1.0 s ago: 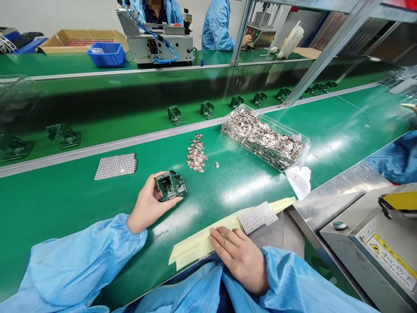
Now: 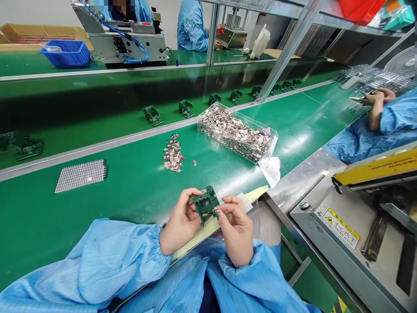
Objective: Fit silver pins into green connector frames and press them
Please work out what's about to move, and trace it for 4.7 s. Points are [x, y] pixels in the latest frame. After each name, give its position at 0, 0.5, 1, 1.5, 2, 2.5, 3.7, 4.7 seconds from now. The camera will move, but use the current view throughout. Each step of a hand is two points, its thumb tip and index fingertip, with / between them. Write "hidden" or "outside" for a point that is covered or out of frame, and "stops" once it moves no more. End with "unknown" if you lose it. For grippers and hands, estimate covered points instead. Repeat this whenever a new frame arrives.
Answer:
green connector frame: [206, 203] [210, 209] [206, 211] [207, 216] [239, 190] [237, 197] [233, 199] [243, 214]
left hand: [213, 218]/[202, 195] [208, 213]/[202, 200] [207, 212]/[202, 202] [213, 219]/[207, 207] [258, 197]/[243, 185] [254, 200]/[243, 189] [239, 195]/[235, 186] [257, 219]/[255, 205]
right hand: [218, 209]/[216, 211] [213, 209]/[213, 213] [211, 210]/[217, 212] [215, 216]/[222, 223] [246, 216]/[239, 218] [240, 217]/[233, 224] [254, 199]/[251, 199] [264, 235]/[273, 203]

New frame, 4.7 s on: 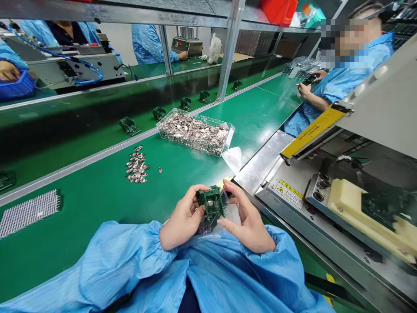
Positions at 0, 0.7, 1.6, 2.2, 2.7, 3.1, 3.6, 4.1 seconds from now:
green connector frame: [212, 204] outside [379, 209] hidden hidden hidden hidden hidden
green connector frame: [384, 211] [414, 208] [263, 206] [258, 200] [97, 135] [107, 134] stops
green connector frame: hidden hidden hidden hidden hidden hidden [51, 157] [113, 208]
left hand: [211, 204]/[210, 192] outside [264, 219]/[273, 199] [250, 191]/[248, 171] [109, 138]/[92, 129] [46, 151]/[23, 142] [65, 160]/[50, 148] [124, 223]/[100, 189]
right hand: [218, 217]/[223, 187] outside outside unknown

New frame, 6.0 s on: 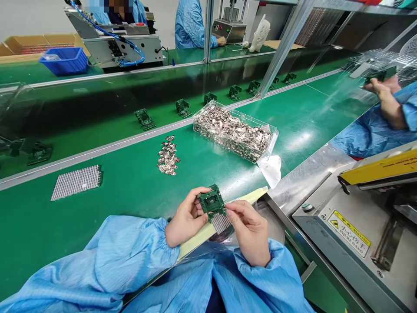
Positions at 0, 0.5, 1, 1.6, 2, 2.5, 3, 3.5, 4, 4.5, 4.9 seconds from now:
green connector frame: [212, 201] [215, 206] [212, 211] [211, 214] [215, 217] [244, 203] [241, 199] [240, 204] [243, 209] [244, 212] [255, 228]
left hand: [213, 215]/[210, 192] [213, 217]/[213, 196] [210, 212]/[211, 200] [212, 216]/[212, 202] [215, 219]/[212, 204] [247, 209]/[238, 194] [242, 203]/[236, 190] [239, 208]/[236, 194] [238, 213]/[238, 199] [240, 215]/[239, 200] [249, 229]/[249, 213]
right hand: [228, 211]/[225, 208] [218, 209]/[226, 202] [219, 211]/[224, 207] [215, 215]/[229, 218] [235, 220]/[238, 220] [239, 218]/[233, 224] [230, 222]/[226, 231] [253, 226]/[249, 225] [243, 212]/[243, 211] [251, 214]/[250, 215] [253, 224]/[260, 212]

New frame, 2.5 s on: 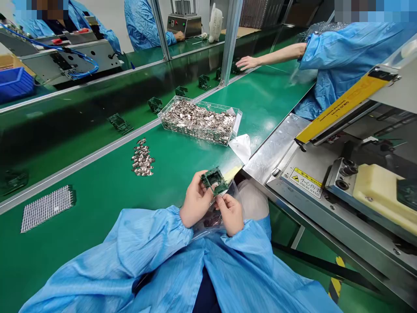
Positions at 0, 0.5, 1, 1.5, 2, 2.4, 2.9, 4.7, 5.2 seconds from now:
green connector frame: hidden hidden [416, 193] [416, 193] [416, 193] [416, 193] [416, 193] [275, 196] [242, 173]
green connector frame: [215, 181] [213, 179] [212, 183] [216, 186] [216, 189] [227, 199] [280, 218] hidden hidden
left hand: [217, 185]/[210, 175] [214, 181]/[209, 172] [211, 186]/[208, 175] [212, 191]/[211, 179] [213, 192]/[212, 180] [222, 201]/[221, 188] [271, 217]/[280, 196] [272, 204]/[285, 189] [234, 191]/[246, 165]
right hand: [216, 195]/[215, 204] [213, 202]/[212, 212] [227, 198]/[224, 199] [216, 188]/[216, 189] [221, 188]/[222, 189] [223, 195]/[230, 185] [290, 246]/[303, 205] unknown

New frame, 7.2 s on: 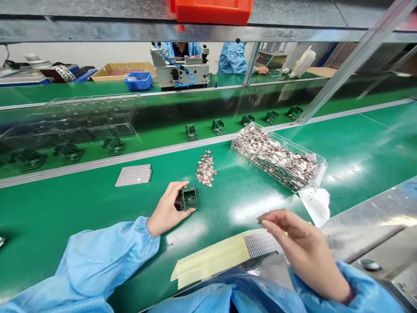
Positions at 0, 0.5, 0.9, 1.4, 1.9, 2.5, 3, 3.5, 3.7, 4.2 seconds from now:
green connector frame: [188, 198] [263, 235] [261, 237] [258, 237] [264, 247] [277, 234] [294, 236] [291, 235] [292, 238] [293, 246]
small silver pin: [260, 221] [269, 243] hidden hidden hidden hidden hidden hidden hidden hidden
left hand: [194, 206]/[191, 183] [269, 252]/[257, 222] [257, 251]/[256, 227] [254, 240]/[251, 225] [255, 245]/[255, 231] [273, 241]/[262, 224] [289, 239]/[276, 220] [287, 239]/[276, 220] [287, 242]/[279, 224] [284, 248]/[282, 232]
right hand: [264, 221]/[264, 223] [271, 244]/[267, 245] [261, 240]/[260, 246] [261, 239]/[261, 243] [265, 245]/[267, 253] [290, 269]/[275, 265] [277, 250]/[266, 258] [268, 263]/[266, 272] [299, 262]/[292, 259] [292, 247]/[290, 253]

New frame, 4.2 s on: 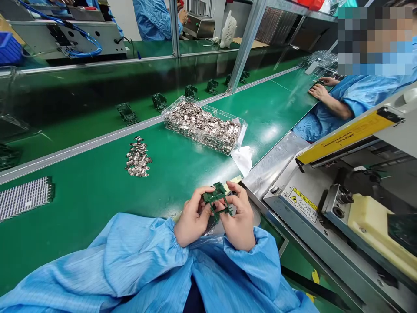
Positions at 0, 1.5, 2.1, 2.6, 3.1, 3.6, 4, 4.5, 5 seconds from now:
green connector frame: [404, 230] [408, 221] [274, 219] [276, 220] [225, 172] [97, 118] [105, 117] stops
green connector frame: [218, 200] outside outside hidden hidden hidden hidden hidden hidden
green connector frame: hidden hidden hidden hidden [10, 142] [10, 142] [14, 138] [93, 186] [110, 204]
small silver pin: hidden hidden hidden hidden hidden hidden hidden [151, 158] [171, 201]
left hand: [214, 204]/[214, 191] [416, 241]/[409, 200] [269, 230]/[280, 211] [281, 224]/[282, 208] [222, 190]/[234, 164] [106, 121]/[85, 110] [34, 141]/[25, 131] [114, 195]/[115, 179] [132, 212]/[121, 183]
right hand: [219, 201]/[220, 206] outside unknown

